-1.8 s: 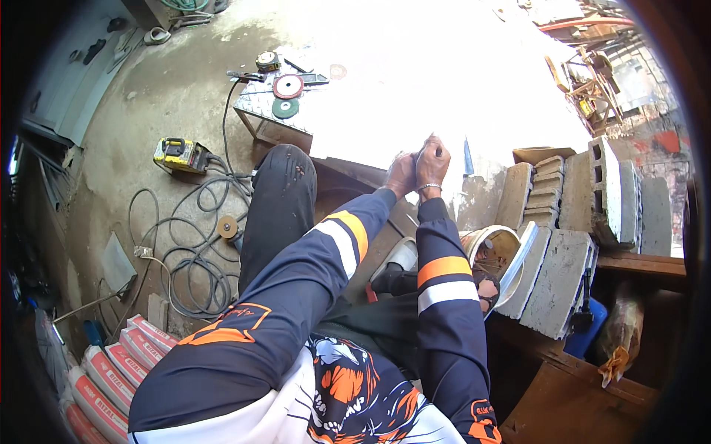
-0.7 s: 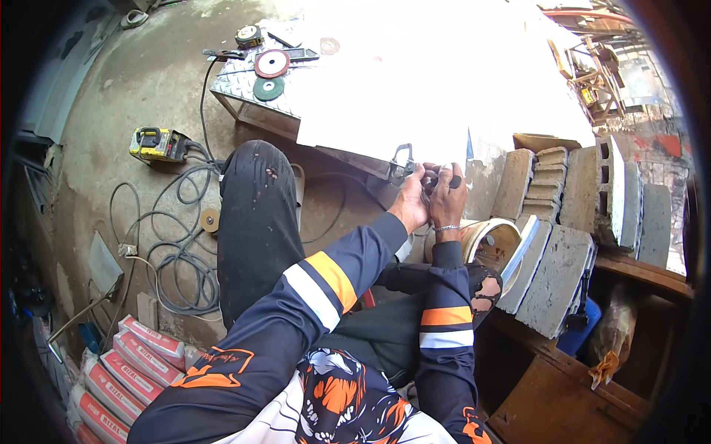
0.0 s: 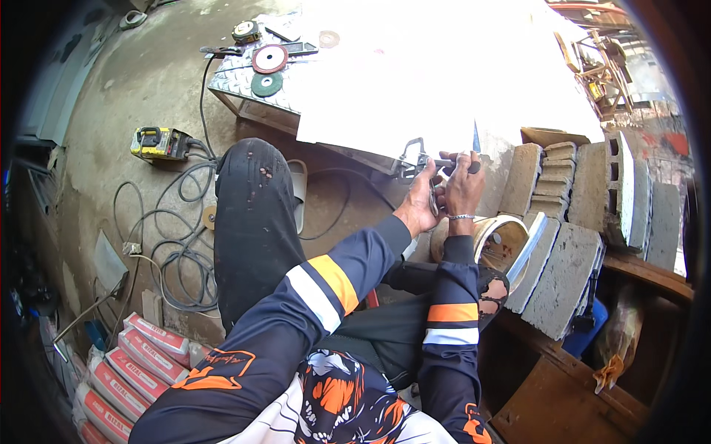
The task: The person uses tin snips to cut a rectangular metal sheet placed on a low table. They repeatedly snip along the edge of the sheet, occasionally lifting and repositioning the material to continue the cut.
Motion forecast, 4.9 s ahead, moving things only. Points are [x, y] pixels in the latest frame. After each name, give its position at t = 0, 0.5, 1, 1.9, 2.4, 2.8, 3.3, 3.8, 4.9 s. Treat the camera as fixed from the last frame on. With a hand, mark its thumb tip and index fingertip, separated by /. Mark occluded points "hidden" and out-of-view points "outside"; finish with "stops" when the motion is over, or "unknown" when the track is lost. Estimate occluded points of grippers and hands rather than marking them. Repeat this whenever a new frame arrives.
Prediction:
metal locking clamp pliers: [425, 168] [422, 171] [413, 171] [425, 149] [431, 132] [420, 173] [411, 172] [420, 179] [426, 173]
left hand: [430, 162]/[441, 178] [430, 163]/[443, 169] [410, 184]/[403, 179] [446, 148]/[443, 132] [447, 145]/[444, 132] [430, 186]/[431, 171] [400, 174]/[405, 179] [422, 159]/[435, 168] [432, 171]/[448, 182]
right hand: [466, 154]/[453, 158] [450, 166]/[443, 171] [450, 155]/[426, 170] [456, 107]/[437, 131] [458, 102]/[440, 121] [450, 160]/[427, 175] [421, 149]/[425, 156] [437, 164]/[437, 170] [440, 172]/[444, 172]

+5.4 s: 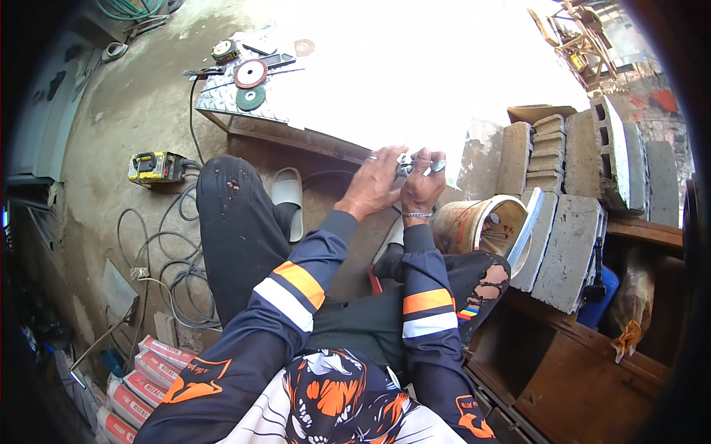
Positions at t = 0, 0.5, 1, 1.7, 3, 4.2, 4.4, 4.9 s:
metal locking clamp pliers: [407, 166] [409, 159] [417, 130] [400, 161] [419, 175] [405, 161] [396, 167] [410, 165]
left hand: [405, 172]/[403, 150] [431, 166]/[426, 161] [440, 140]/[435, 132] [394, 165]/[398, 166] [418, 167]/[428, 164] [407, 154]/[423, 166] [404, 176]/[393, 156] [427, 157]/[431, 151]
right hand: [422, 149]/[420, 160] [433, 147]/[420, 153] [448, 87]/[431, 111] [421, 124]/[412, 140] [442, 168]/[432, 168] [412, 142]/[417, 152] [417, 143]/[415, 160] [426, 145]/[418, 153]

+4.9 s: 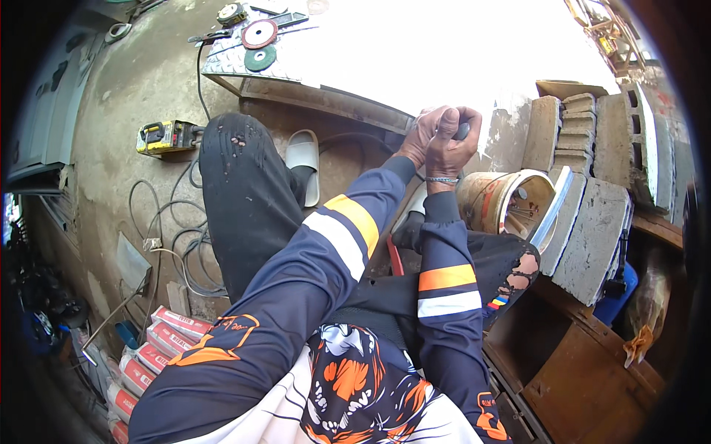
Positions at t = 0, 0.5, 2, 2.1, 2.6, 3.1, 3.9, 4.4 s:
metal locking clamp pliers: [440, 128] [459, 111] [464, 130] [463, 134] [457, 138] [447, 141] [458, 132] [468, 108]
left hand: [458, 121]/[461, 115] [483, 99]/[481, 96] [454, 123]/[465, 133] [450, 128]/[463, 135] [459, 126]/[471, 134] [449, 121]/[467, 133] [469, 139]/[468, 123] [483, 120]/[481, 104]
right hand: [460, 105]/[449, 114] [489, 61]/[474, 82] [487, 110]/[473, 118] [492, 117]/[477, 123] [476, 131]/[469, 136] [451, 125]/[455, 134] [481, 111]/[459, 127] [498, 65]/[479, 88]

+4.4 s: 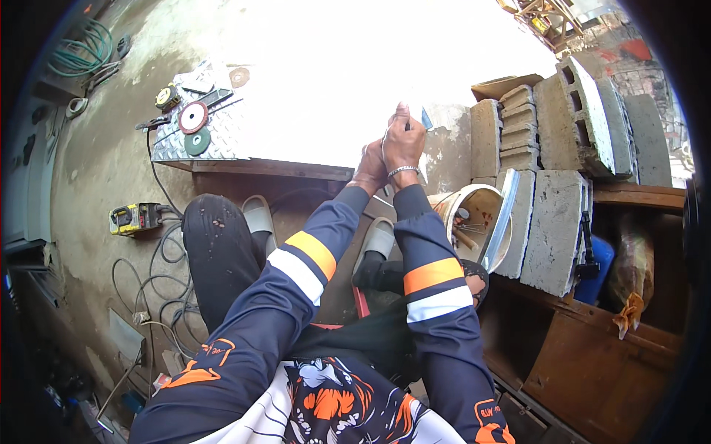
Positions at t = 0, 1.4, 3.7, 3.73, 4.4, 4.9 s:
metal locking clamp pliers: [386, 150] [389, 176] [373, 143] [376, 146] [359, 170] [379, 168]
left hand: [405, 155]/[401, 138] [378, 167]/[385, 186] [394, 145]/[392, 136] [396, 149]/[393, 138] [364, 177]/[352, 165] [381, 184]/[375, 174]
right hand: [402, 101]/[390, 128] [411, 155]/[398, 165] [388, 91]/[378, 124] [390, 96]/[380, 128] [353, 151]/[362, 148] [379, 140]/[383, 130]

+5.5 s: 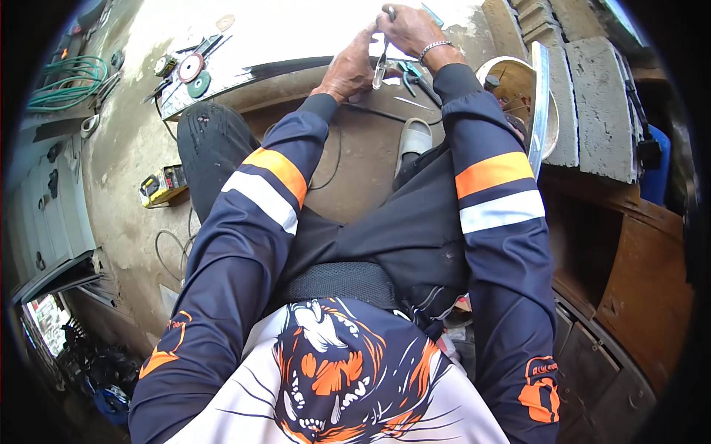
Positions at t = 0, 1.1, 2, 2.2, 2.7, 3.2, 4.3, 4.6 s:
rectangular galvanized metal sheet: [322, 24] [327, 23] [325, 20] [323, 23] [325, 15] outside stops
metal locking clamp pliers: [382, 58] [402, 43] [396, 56] [386, 54] [391, 46] [399, 52] stops
left hand: [403, 77]/[377, 23] [409, 48]/[407, 32] [402, 75]/[390, 43] [380, 81]/[372, 59] [390, 91]/[377, 45] [430, 67]/[418, 58] [424, 50]/[416, 57] [413, 80]/[400, 36]
right hand: [381, 18]/[387, 18] [372, 34]/[403, 27] [415, 44]/[411, 44] [414, 45]/[408, 47] [416, 35]/[410, 38] [428, 49]/[420, 54] [415, 28]/[403, 49] [430, 29]/[418, 51]

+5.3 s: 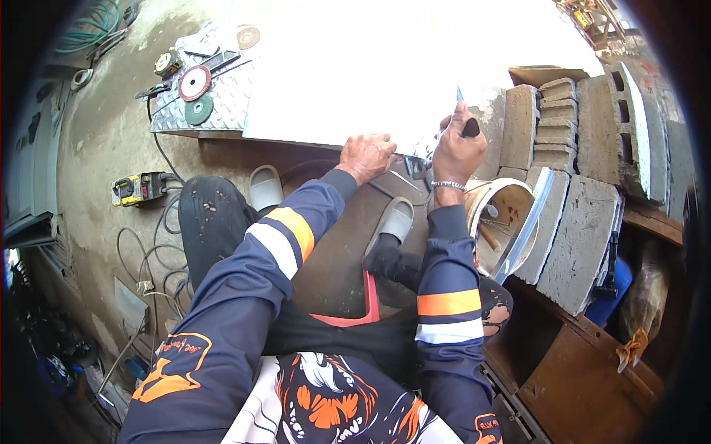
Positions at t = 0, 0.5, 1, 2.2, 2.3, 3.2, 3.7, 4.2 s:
rectangular galvanized metal sheet: [349, 80] [355, 86] [366, 76] [372, 72] [371, 76] [392, 38] [356, 63] [366, 64]
metal locking clamp pliers: [422, 162] [422, 176] [421, 171] [418, 165] [420, 163] [521, 56] [514, 59] [499, 57]
left hand: [399, 160]/[388, 153] [394, 157]/[386, 150] [360, 154]/[363, 148] [360, 150]/[360, 148] [359, 151]/[360, 148] [399, 32]/[391, 23] [391, 24]/[385, 15] [393, 17]/[380, 7]
right hand: [462, 102]/[443, 123] [452, 153]/[435, 165] [430, 200]/[421, 199] [397, 218]/[398, 217] [405, 201]/[405, 202] outside [547, 0]/[539, 4] [537, 7]/[535, 11]

